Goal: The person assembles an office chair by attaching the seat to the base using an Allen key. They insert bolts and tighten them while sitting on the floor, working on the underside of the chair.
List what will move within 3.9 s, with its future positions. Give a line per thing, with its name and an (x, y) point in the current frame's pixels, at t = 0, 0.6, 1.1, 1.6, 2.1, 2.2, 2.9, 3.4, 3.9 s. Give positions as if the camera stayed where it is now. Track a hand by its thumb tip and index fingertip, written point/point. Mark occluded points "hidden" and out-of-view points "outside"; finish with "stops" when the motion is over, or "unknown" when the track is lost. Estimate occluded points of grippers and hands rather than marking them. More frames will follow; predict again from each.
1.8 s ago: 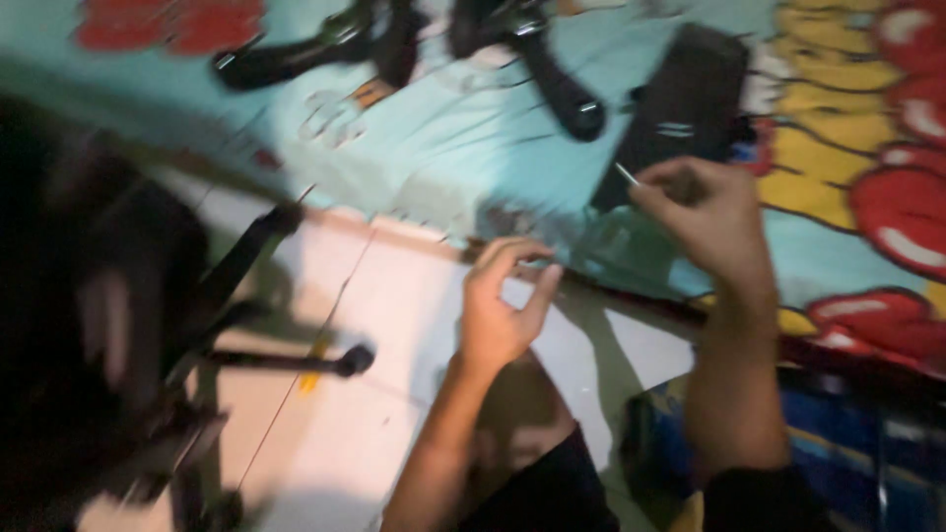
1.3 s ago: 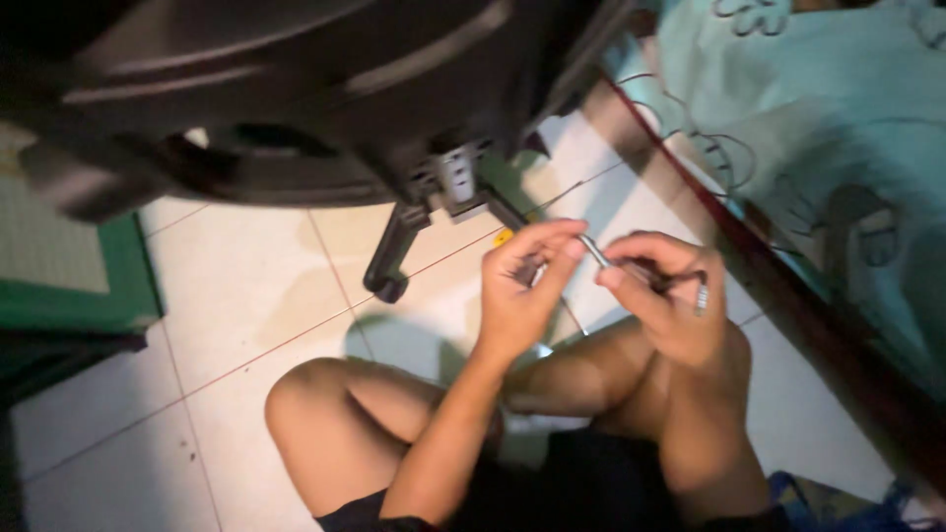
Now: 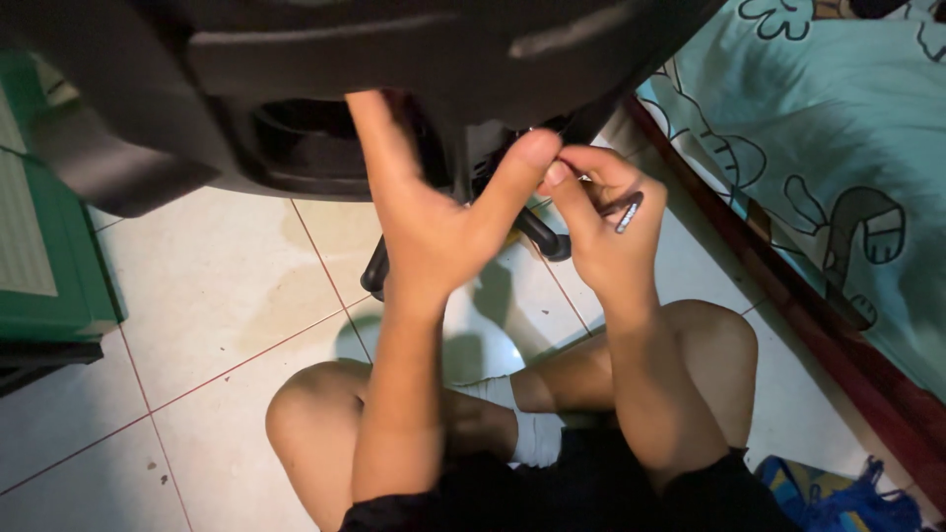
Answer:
silver bolt: hidden (540, 164) (531, 160) (543, 172) (556, 188) (560, 187) (556, 167) (553, 150) (551, 153)
metal Allen key: (627, 211) (600, 236) (597, 234) (614, 233) (630, 229) (632, 228) (604, 246) (588, 237) (590, 234)
black office chair: (370, 89) (348, 54) (327, 22) (333, 22) (334, 30) (337, 29) (344, 13) outside outside
left hand: (539, 137)/(420, 59) (536, 92)/(479, 72) (513, 53)/(455, 45) (533, 80)/(478, 66) (545, 88)/(491, 79) (548, 90)/(495, 80) (564, 89)/(515, 80) (551, 66)/(500, 55) (551, 61)/(501, 56)
right hand: (553, 170)/(552, 159) (545, 179)/(555, 163) (538, 181)/(555, 163) (548, 187)/(559, 154) (562, 196)/(570, 157) (564, 197)/(576, 156) (559, 174)/(575, 166) (550, 162)/(568, 156) (547, 163)/(565, 149)

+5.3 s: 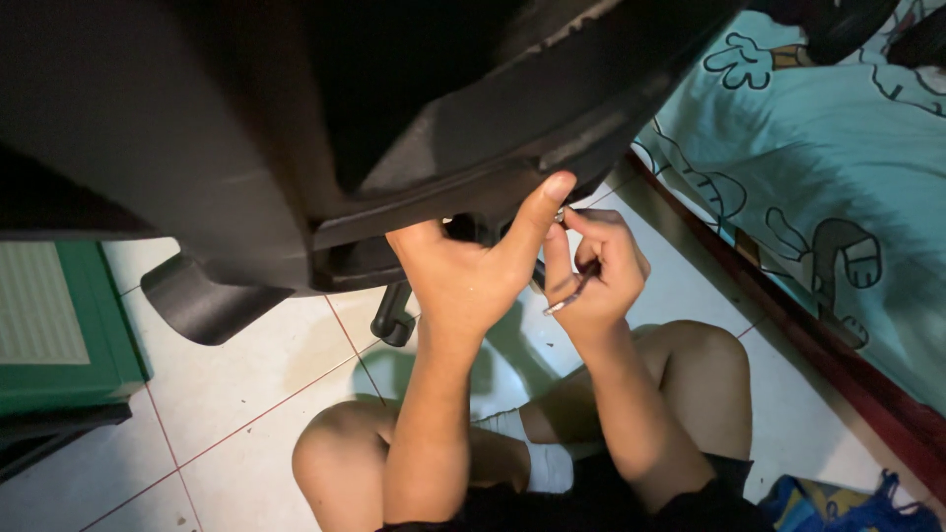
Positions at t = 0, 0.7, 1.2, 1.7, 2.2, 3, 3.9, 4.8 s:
metal Allen key: (572, 291) (557, 256) (558, 249) (558, 247) (557, 269) (557, 247) (559, 264) (565, 252)
black office chair: (377, 133) (375, 139) (375, 139) (364, 140) (362, 143) stops
left hand: (559, 178)/(521, 173) (562, 165)/(521, 160) (564, 165)/(521, 161) (554, 163)/(504, 149) (557, 168)/(514, 160) (560, 168)/(514, 162) (549, 168)/(501, 152) (557, 176)/(512, 165)
right hand: (550, 226)/(570, 215) (555, 205)/(562, 206) (559, 206)/(565, 221) (551, 207)/(565, 222) (551, 219)/(565, 209) (552, 212)/(565, 214) (546, 221)/(565, 205) (557, 213)/(568, 217)

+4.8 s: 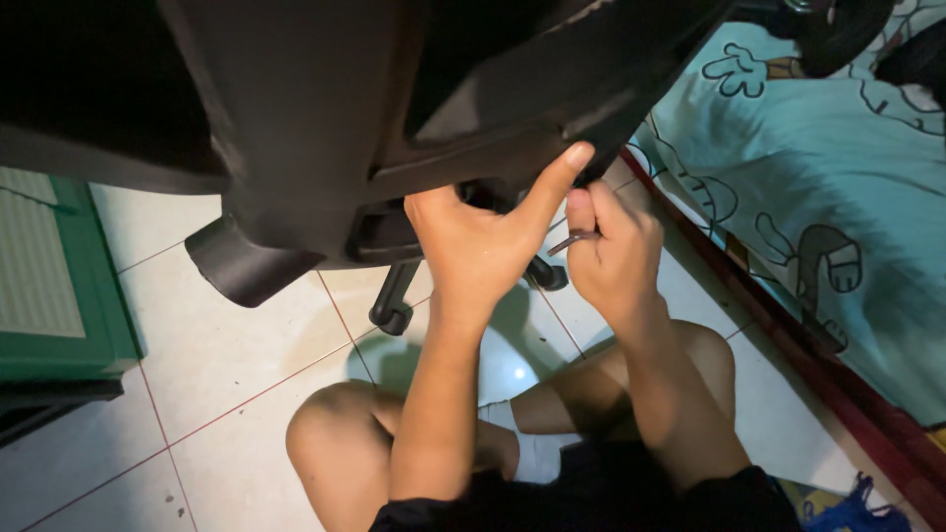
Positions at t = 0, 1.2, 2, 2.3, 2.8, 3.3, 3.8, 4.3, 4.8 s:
silver bolt: hidden (550, 205) (548, 209) (547, 210) (559, 201) stops
metal Allen key: (575, 239) (578, 249) (624, 229) (614, 232) (604, 209) (614, 224) (611, 223) (618, 360) (605, 340)
black office chair: (392, 118) (381, 127) (392, 134) (387, 139) (383, 133) (400, 118) (406, 104) stops
left hand: (578, 153)/(535, 143) (552, 140)/(503, 133) (558, 151)/(503, 139) (550, 143)/(502, 145) (554, 147)/(504, 139) (571, 155)/(529, 139) (571, 247)/(482, 182) (610, 327)/(603, 303) (590, 299)/(593, 291)
right hand: (569, 202)/(578, 206) (562, 216)/(584, 180) (571, 207)/(567, 194) (562, 211)/(554, 175) (561, 205)/(569, 184) (568, 200)/(579, 168) (573, 214)/(585, 180) (602, 332)/(600, 288) (619, 384)/(602, 370)

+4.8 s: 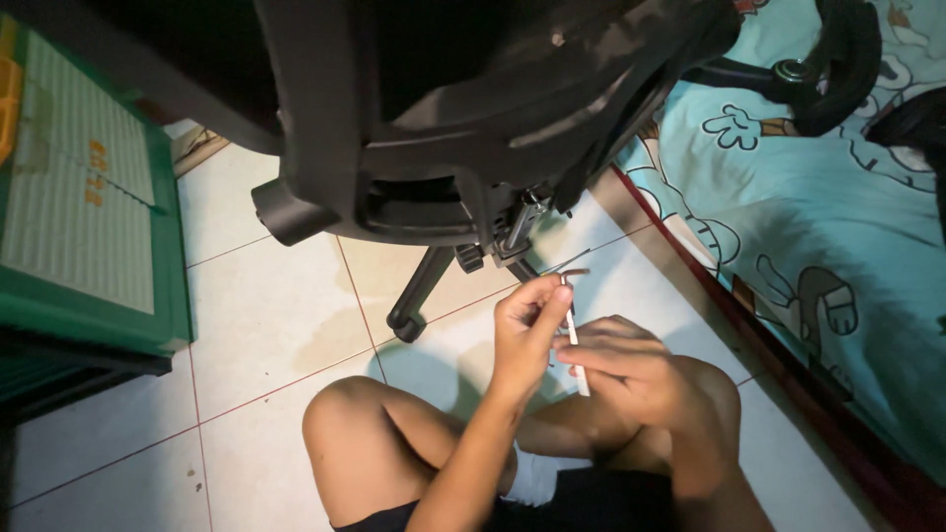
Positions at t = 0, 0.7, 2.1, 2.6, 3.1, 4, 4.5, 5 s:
silver bolt: (535, 201) (535, 201) (547, 199) (552, 203) (565, 196) stops
metal Allen key: (572, 328) (583, 253) (594, 246) (594, 243) (625, 231) (624, 180) (626, 222) (603, 251)
black office chair: (421, 118) (421, 118) (420, 162) (427, 166) (415, 121) (413, 114) (446, 124) (437, 136)
left hand: (564, 295)/(569, 290) (539, 247)/(448, 182) (535, 212)/(471, 182) (538, 209)/(478, 199) (536, 223)/(466, 190) (560, 223)/(540, 203) (561, 225)/(543, 211) (559, 225)/(545, 211)
right hand: (579, 365)/(563, 348) (596, 275)/(593, 262) (597, 248)/(583, 256) (599, 246)/(584, 259) (625, 247)/(622, 249) (602, 151)/(604, 136) (626, 230)/(614, 222) (614, 278)/(617, 263)

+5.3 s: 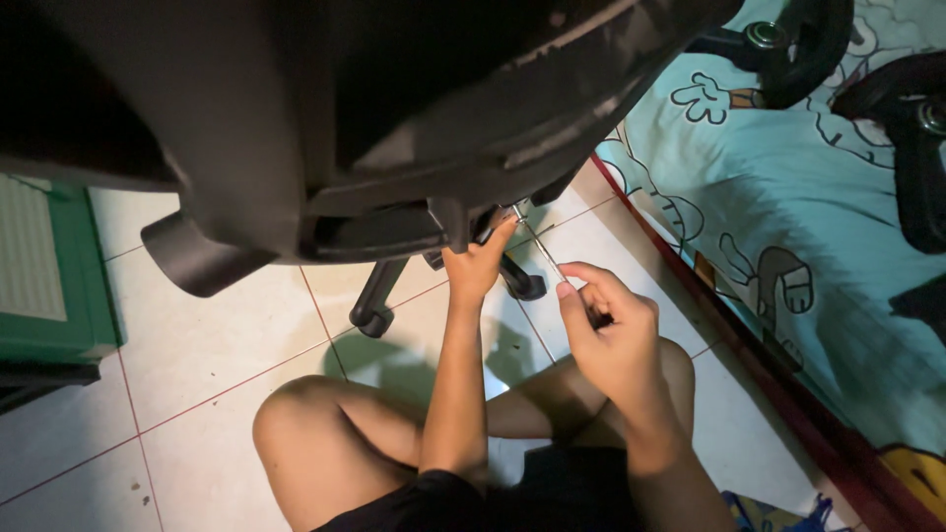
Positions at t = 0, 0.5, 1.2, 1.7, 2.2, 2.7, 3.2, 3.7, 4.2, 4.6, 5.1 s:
silver bolt: (517, 213) (506, 222) (502, 223) (503, 220) (510, 216) (502, 218) (509, 205) (506, 196) (503, 204) (500, 206) (511, 191)
metal Allen key: (553, 262) (545, 265) (540, 277) (542, 259) (548, 299) (530, 266) (526, 229) (550, 293) (539, 274) (529, 258) (521, 225)
black office chair: (370, 126) (368, 143) (384, 145) (395, 134) (395, 132) (389, 135) (386, 132) (385, 120) (381, 122) (383, 115) (386, 116)
right hand: (562, 291)/(564, 272) (556, 282)/(564, 279) (532, 287)/(549, 280) (537, 272)/(555, 272) (527, 265)/(540, 273) (519, 261)/(540, 265) (534, 244)/(535, 243) (520, 228)/(514, 246) (512, 236)/(526, 241) (506, 240)/(523, 236) (513, 226)/(522, 228)

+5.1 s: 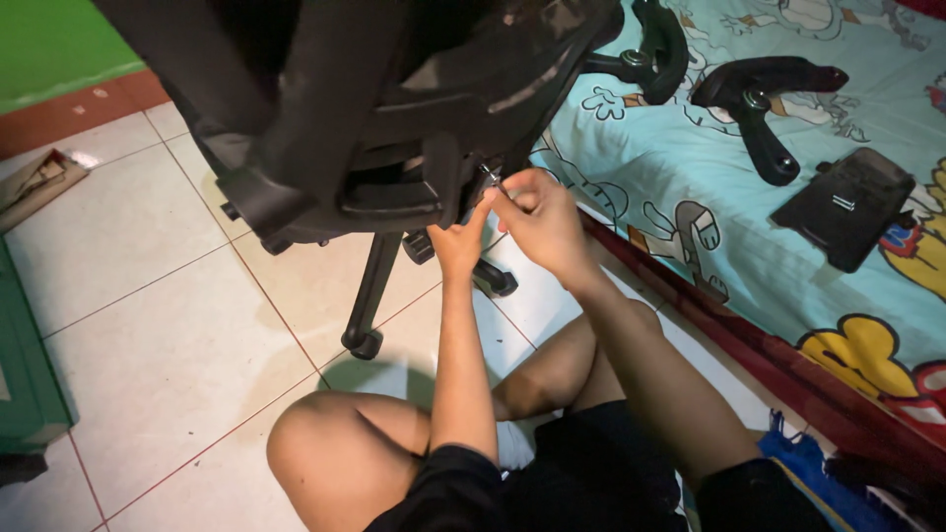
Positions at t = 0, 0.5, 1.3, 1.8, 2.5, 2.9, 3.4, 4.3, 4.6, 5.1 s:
metal Allen key: (504, 192) (556, 288) (545, 290) (525, 220) (533, 208) (538, 208) (529, 179) (542, 188) (529, 180) (573, 263)
right hand: (498, 192)/(504, 196) (498, 188)/(493, 203) (505, 186)/(518, 196) (528, 221)/(530, 225) (519, 203)/(520, 202) (527, 200)/(529, 199) (532, 186)/(540, 186) (527, 173)/(533, 172) (520, 174)/(529, 174) (511, 167)/(506, 189)

